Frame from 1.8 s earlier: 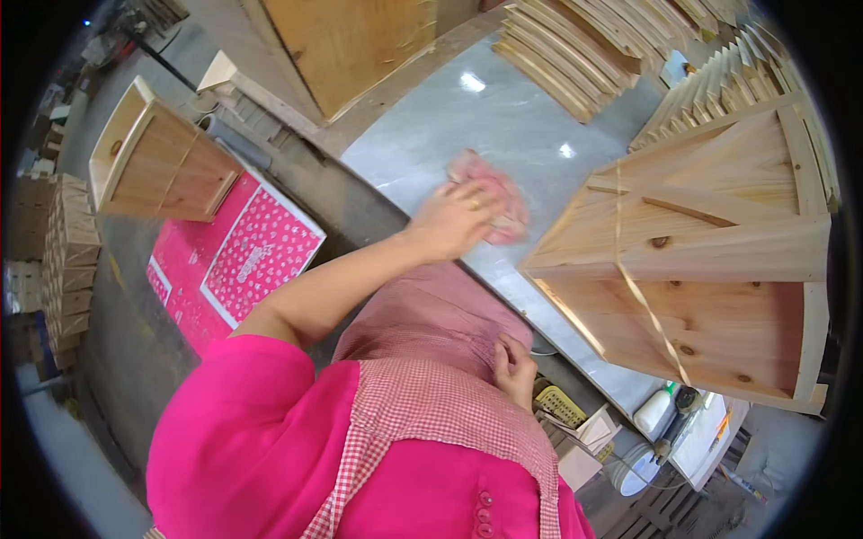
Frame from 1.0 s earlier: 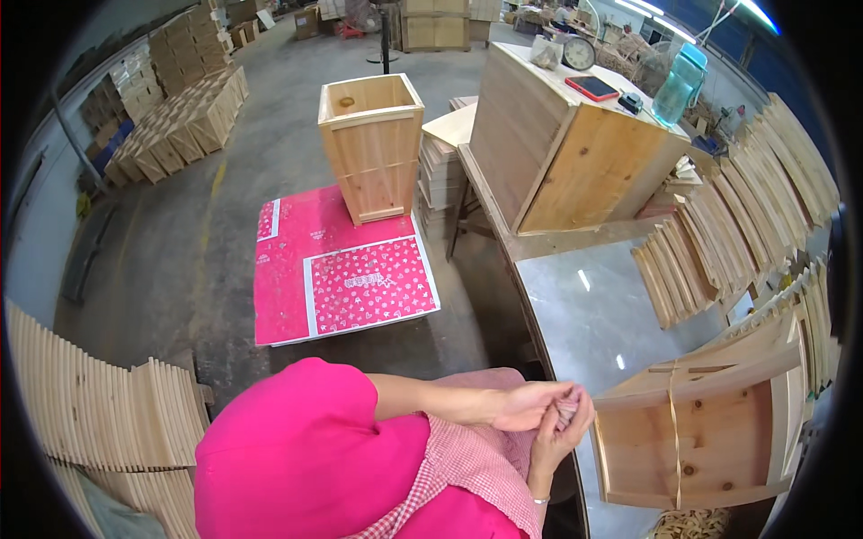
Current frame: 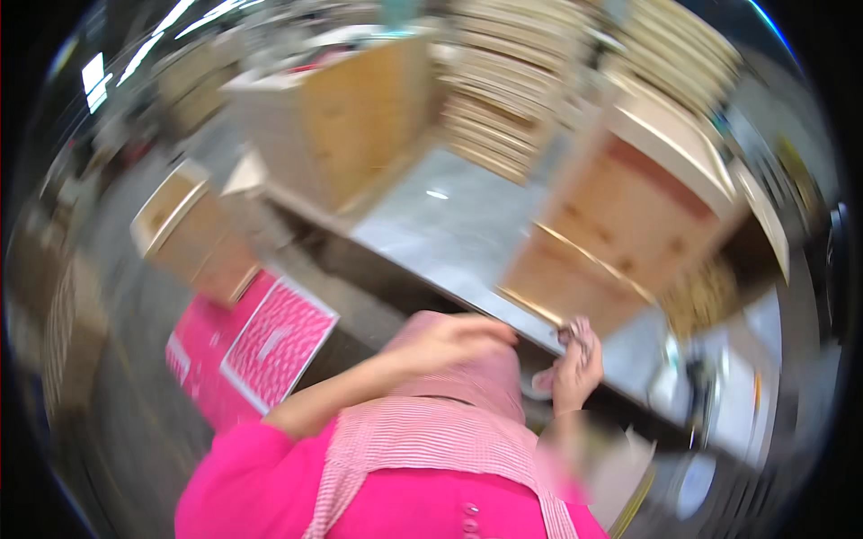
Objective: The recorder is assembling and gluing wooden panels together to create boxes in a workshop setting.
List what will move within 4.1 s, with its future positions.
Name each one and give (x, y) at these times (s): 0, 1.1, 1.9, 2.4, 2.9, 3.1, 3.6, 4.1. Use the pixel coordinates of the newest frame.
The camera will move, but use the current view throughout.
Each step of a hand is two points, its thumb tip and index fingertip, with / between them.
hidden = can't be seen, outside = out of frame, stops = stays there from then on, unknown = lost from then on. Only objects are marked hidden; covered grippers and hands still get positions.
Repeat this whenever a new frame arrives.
pink cloth rag: (576, 337) hidden hidden hidden hidden (689, 299) hidden hidden
tapered wooden box: (623, 216) (624, 232) (593, 97) (654, 174) (663, 161) (653, 187) (647, 192) (635, 175)
tan rubber band: (533, 307) (542, 324) hidden hidden hidden hidden hidden hidden
left hand: (493, 344)/(510, 331) (627, 137)/(629, 115) (642, 132)/(632, 132) (650, 159)/(648, 149) (599, 59)/(603, 73) (616, 76)/(623, 94) (617, 88)/(626, 112) (599, 69)/(607, 92)
right hand: (580, 343)/(582, 327) (755, 215)/(762, 210) unknown

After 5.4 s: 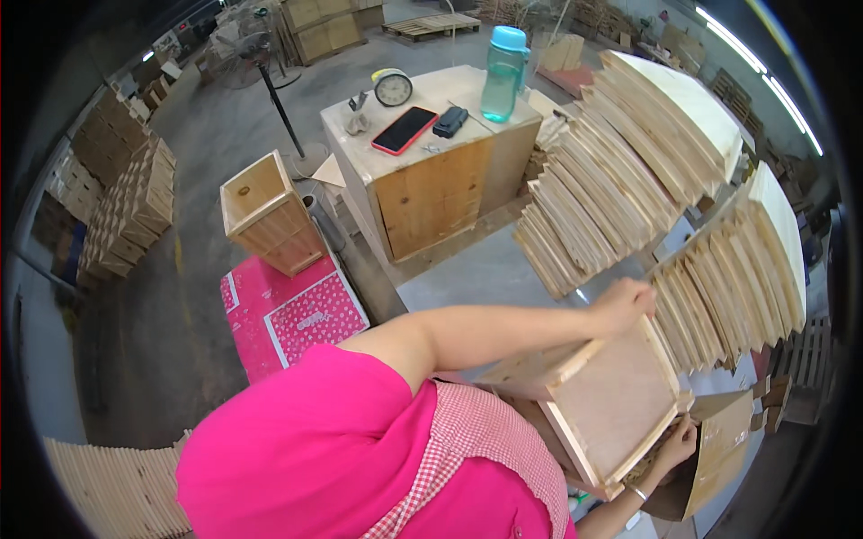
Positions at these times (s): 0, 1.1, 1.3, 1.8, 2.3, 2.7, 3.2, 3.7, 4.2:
tan rubber band: hidden (702, 399) (700, 409) (625, 436) (642, 380) (616, 404) (571, 442) (575, 440) (578, 439)
left hand: (653, 295)/(645, 317) (689, 420)/(689, 403) (686, 429)/(685, 412) (609, 389)/(591, 369) (585, 322)/(582, 302) (518, 383)/(570, 343) (526, 375)/(521, 356) (550, 331)/(569, 320) (611, 320)/(622, 316)
right hand: (688, 418)/(677, 429) (679, 410)/(685, 399) (676, 424)/(678, 410) (629, 472)/(618, 471) (669, 453)/(666, 463) (579, 508)/(632, 470) (590, 491)/(605, 505) (628, 503)/(658, 474) (660, 474)/(685, 436)

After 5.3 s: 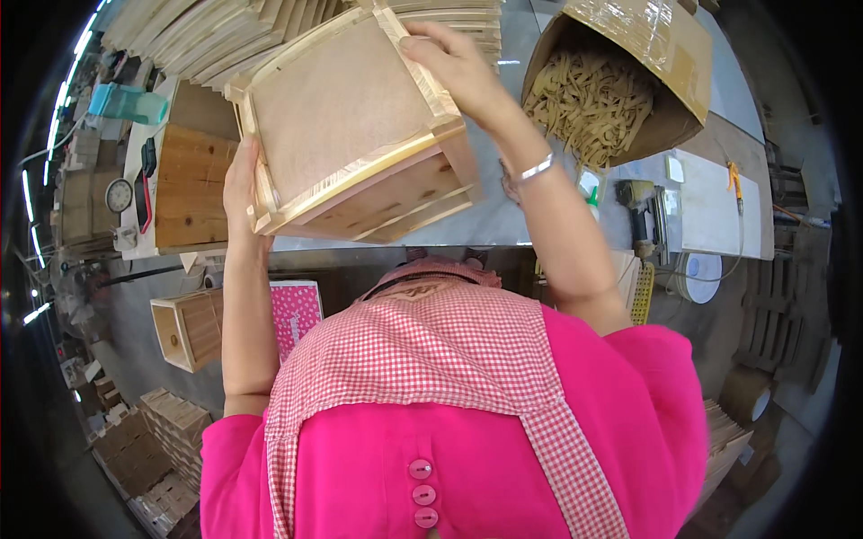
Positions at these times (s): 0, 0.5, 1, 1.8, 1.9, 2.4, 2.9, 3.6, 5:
tapered wooden box: (353, 132) (356, 121) (369, 176) (373, 140) (367, 143) (363, 152) (403, 144) (426, 139) (401, 172)
tan rubber band: (371, 175) (372, 169) (359, 246) (362, 175) (357, 194) (360, 204) (380, 100) (417, 83) hidden
left hand: (247, 138)/(267, 133) (229, 75)/(269, 66) (238, 150)/(281, 135) (283, 70)/(318, 75) (269, 85)/(290, 88) (261, 102)/(284, 97) (337, 161)/(350, 170) (305, 172)/(311, 179) (269, 1)/(382, 16)
right hand: (405, 42)/(395, 33) (399, 201)/(408, 198) (456, 130)/(469, 111) (441, 83)/(451, 65) (444, 84)/(451, 63) (439, 94)/(444, 68) (479, 83)/(488, 76) (522, 83)/(526, 94) (640, 307)/(602, 179)

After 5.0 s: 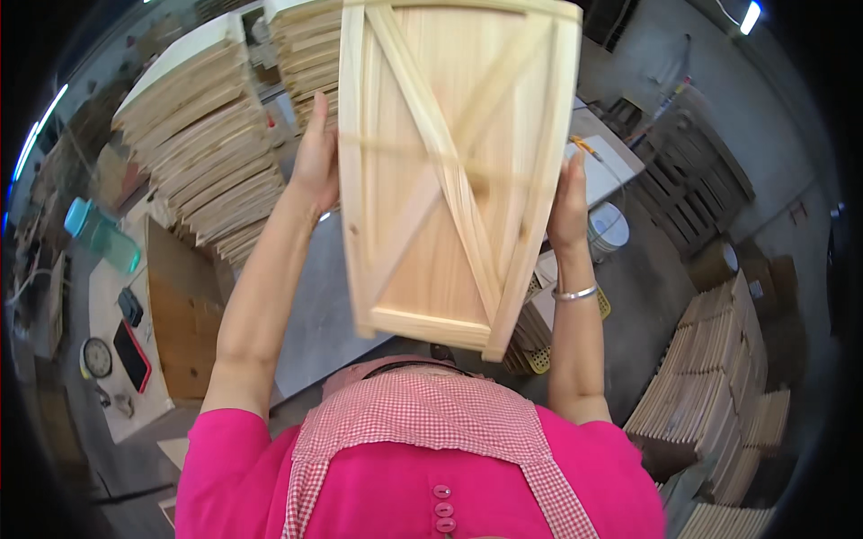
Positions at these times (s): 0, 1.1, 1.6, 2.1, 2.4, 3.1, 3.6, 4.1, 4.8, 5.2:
pink cloth rag: (462, 236) (462, 236) (462, 236) (462, 236) (462, 236) (462, 236) (448, 211) (472, 219) (472, 265) (412, 314)
tapered wooden box: (452, 175) (369, 209) (351, 178) (377, 177) (377, 183) (385, 191) (382, 197) (376, 201) (371, 227) (359, 206)
left hand: (324, 95)/(384, 112) (315, 263)/(284, 203) (411, 214)/(375, 204) (429, 205)/(405, 203) (443, 199)/(425, 162) (445, 196)/(442, 154) (446, 195)/(440, 154) (448, 191)/(442, 153) (458, 185)/(425, 141) (376, 348)/(364, 345)
right hand: (580, 153)/(532, 136) (504, 181)/(507, 167) (435, 146)/(429, 131) (438, 140)/(430, 154) (430, 158)/(426, 167) (442, 160)/(438, 158) (436, 219)/(433, 214) (455, 238)/(459, 230) (455, 262)/(461, 263) (407, 319)/(402, 313)

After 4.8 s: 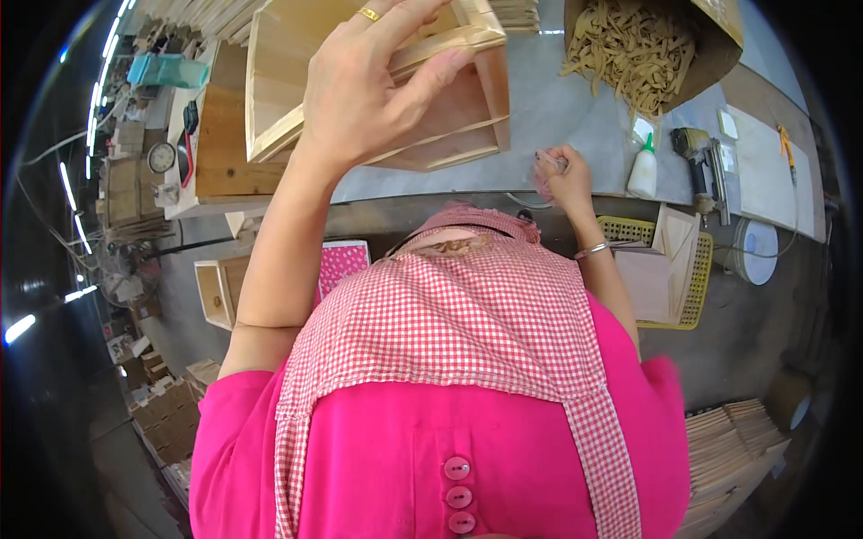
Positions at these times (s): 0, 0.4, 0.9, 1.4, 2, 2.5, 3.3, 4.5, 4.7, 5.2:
pink cloth rag: (546, 174) (427, 194) (298, 189) (344, 165) (544, 164) (555, 145) stops
tapered wooden box: (384, 81) (381, 52) (381, 52) (381, 52) (381, 52) (385, 49) (357, 54) (387, 35) (393, 37) (458, 27)
tan rubber band: hidden hidden hidden hidden hidden (286, 99) (264, 127) (343, 44) (345, 41) (364, 54)
left hand: (474, 60)/outside (372, 209)/(374, 198) (280, 201)/(279, 181) (332, 177)/(316, 155) (342, 182)/(361, 171) (273, 100)/(294, 96) (265, 132)/(268, 132) (291, 2)/(296, 6) outside/(290, 0) outside
right hand: (540, 157)/(549, 162) (424, 194)/(423, 184) (383, 200)/(371, 181) (411, 191)/(410, 158) (544, 182)/(535, 166) (521, 34)/(518, 11) (300, 139)/(276, 130) (312, 139)/(289, 130) (305, 136)/(283, 117) outside

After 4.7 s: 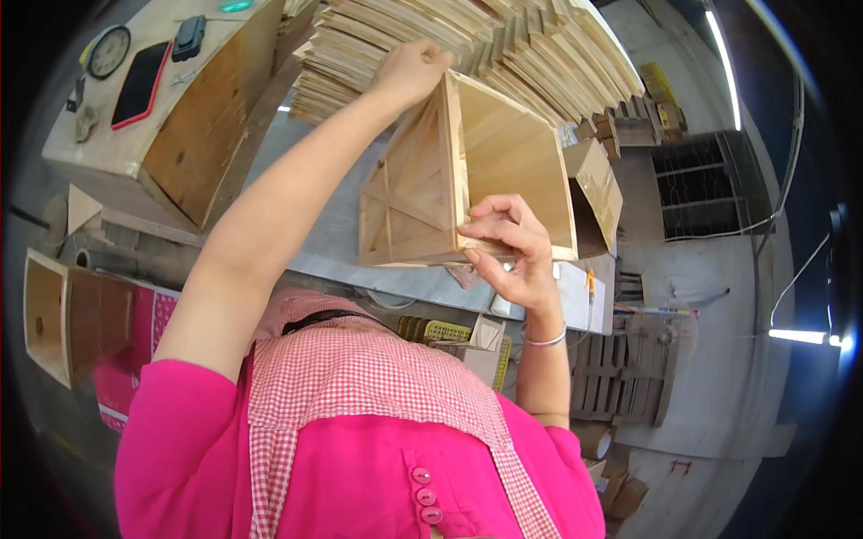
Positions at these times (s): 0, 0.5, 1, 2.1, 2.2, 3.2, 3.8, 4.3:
tapered wooden box: (472, 175) (472, 175) (479, 179) (493, 209) (500, 216) (474, 205) (293, 404) (136, 468)
tan rubber band: (444, 148) (425, 158) (401, 150) hidden hidden hidden hidden hidden
left hand: (448, 59)/(434, 65) (444, 66)/(439, 73) (438, 62)/(430, 67) (518, 168)/(533, 105) (521, 179)/(526, 105) (468, 155)/(430, 150) (271, 469)/(244, 441) (161, 494)/(158, 483)
right hand: (477, 247)/(474, 220) (549, 143)/(552, 126) (550, 141)/(546, 126) (571, 211)/(560, 189) (576, 230)/(562, 209) (564, 232)/(545, 204) (469, 324)/(424, 270) (278, 275)/(274, 264)

